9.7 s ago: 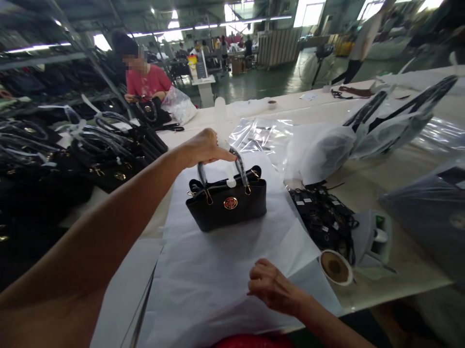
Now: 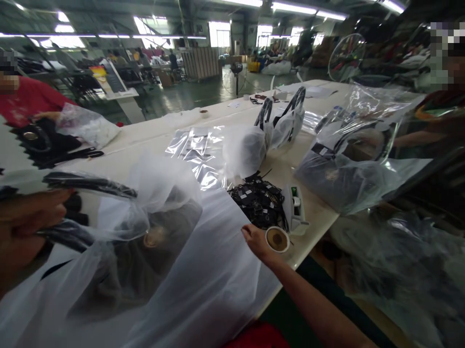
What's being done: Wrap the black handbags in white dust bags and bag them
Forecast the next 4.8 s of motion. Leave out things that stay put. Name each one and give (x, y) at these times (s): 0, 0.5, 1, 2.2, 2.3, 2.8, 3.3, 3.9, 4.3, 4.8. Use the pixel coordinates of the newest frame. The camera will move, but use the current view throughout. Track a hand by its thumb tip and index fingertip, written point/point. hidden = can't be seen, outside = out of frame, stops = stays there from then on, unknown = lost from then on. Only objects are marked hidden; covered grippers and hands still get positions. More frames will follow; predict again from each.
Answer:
white dust bag: hidden hidden (152, 236) (147, 254) stops
black hang tag with strap: hidden hidden (252, 194) (217, 305) (216, 306) (212, 312) (190, 310) (201, 314) (196, 294) (174, 292)
right hand: (242, 230)/(240, 231) (245, 205)/(247, 203) (260, 197)/(258, 203) (234, 301)/(238, 314) (232, 303)/(237, 316) (230, 304)/(235, 317) (188, 294)/(188, 298) (195, 294)/(199, 292) (195, 276)/(198, 276) (163, 284)/(173, 283)

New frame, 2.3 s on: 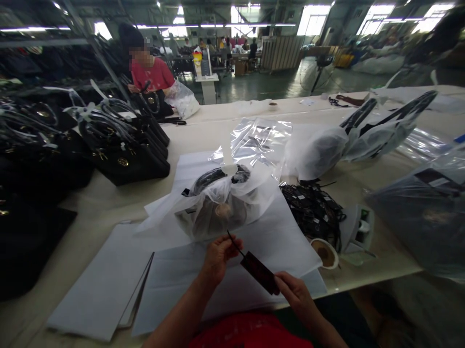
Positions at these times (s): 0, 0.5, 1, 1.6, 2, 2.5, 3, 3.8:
white dust bag: (221, 205) (221, 205) (221, 205) (221, 205) (221, 205) (221, 205) (220, 205) (210, 210)
black hang tag with strap: (260, 272) (255, 274) (245, 260) (251, 269) (249, 253) (234, 241) hidden hidden
left hand: (234, 240)/(233, 237) (227, 240)/(227, 238) (246, 254)/(249, 258) (253, 257)/(254, 260) (246, 250)/(251, 246) (196, 211)/(190, 198) (200, 220)/(202, 219) (198, 196)/(202, 197)
right hand: (275, 278)/(273, 291) (270, 277)/(269, 290) (246, 248)/(243, 251) (249, 252)/(250, 253) (252, 239)/(252, 241) (229, 231)/(232, 235) (210, 203)/(210, 206) (202, 199)/(203, 203)

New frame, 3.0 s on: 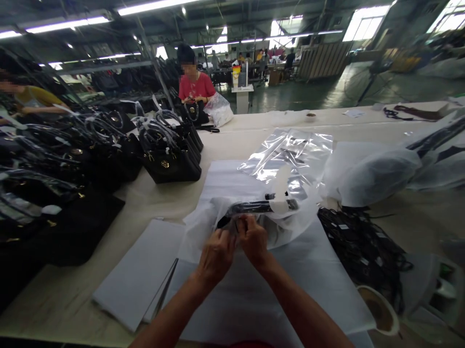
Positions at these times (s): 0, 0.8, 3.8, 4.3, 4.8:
black handbag with gold emblem: (251, 224) (243, 225) (230, 222) (234, 226) (243, 223)
white dust bag: (251, 222) (240, 225) (227, 214) (231, 213) (239, 212)
left hand: (230, 235)/(231, 233) (232, 211)/(234, 212) (224, 210)/(222, 209) (224, 213)/(231, 212) (223, 228)/(225, 233)
right hand: (241, 219)/(240, 221) (233, 213)/(232, 216) (237, 226)/(236, 222) (240, 223)/(234, 223) (234, 225)/(232, 223)

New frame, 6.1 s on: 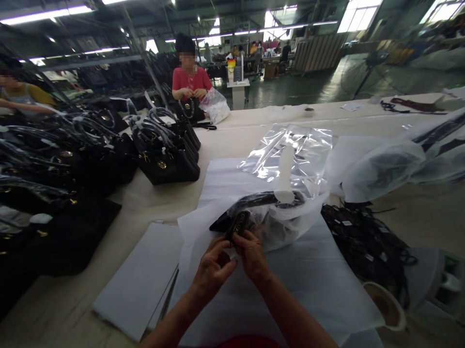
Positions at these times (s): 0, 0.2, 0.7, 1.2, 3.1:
black handbag with gold emblem: (263, 220) (263, 220) (263, 220) (263, 220) (292, 214)
white dust bag: (269, 224) (269, 224) (269, 224) (269, 224) (305, 208)
left hand: (234, 261)/(234, 248) (237, 263)/(238, 244) (232, 250)/(234, 243) (232, 247)/(234, 243) unknown
right hand: (233, 234)/(236, 238) (232, 233)/(234, 239) (229, 249)/(229, 246) (234, 249)/(244, 253) (290, 160)/(301, 160)

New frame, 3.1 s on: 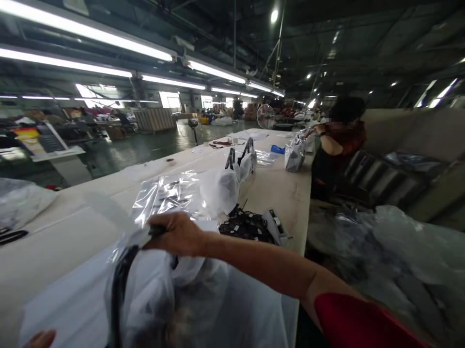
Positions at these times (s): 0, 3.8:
right hand: (135, 247)/(149, 238) (214, 336)/outside

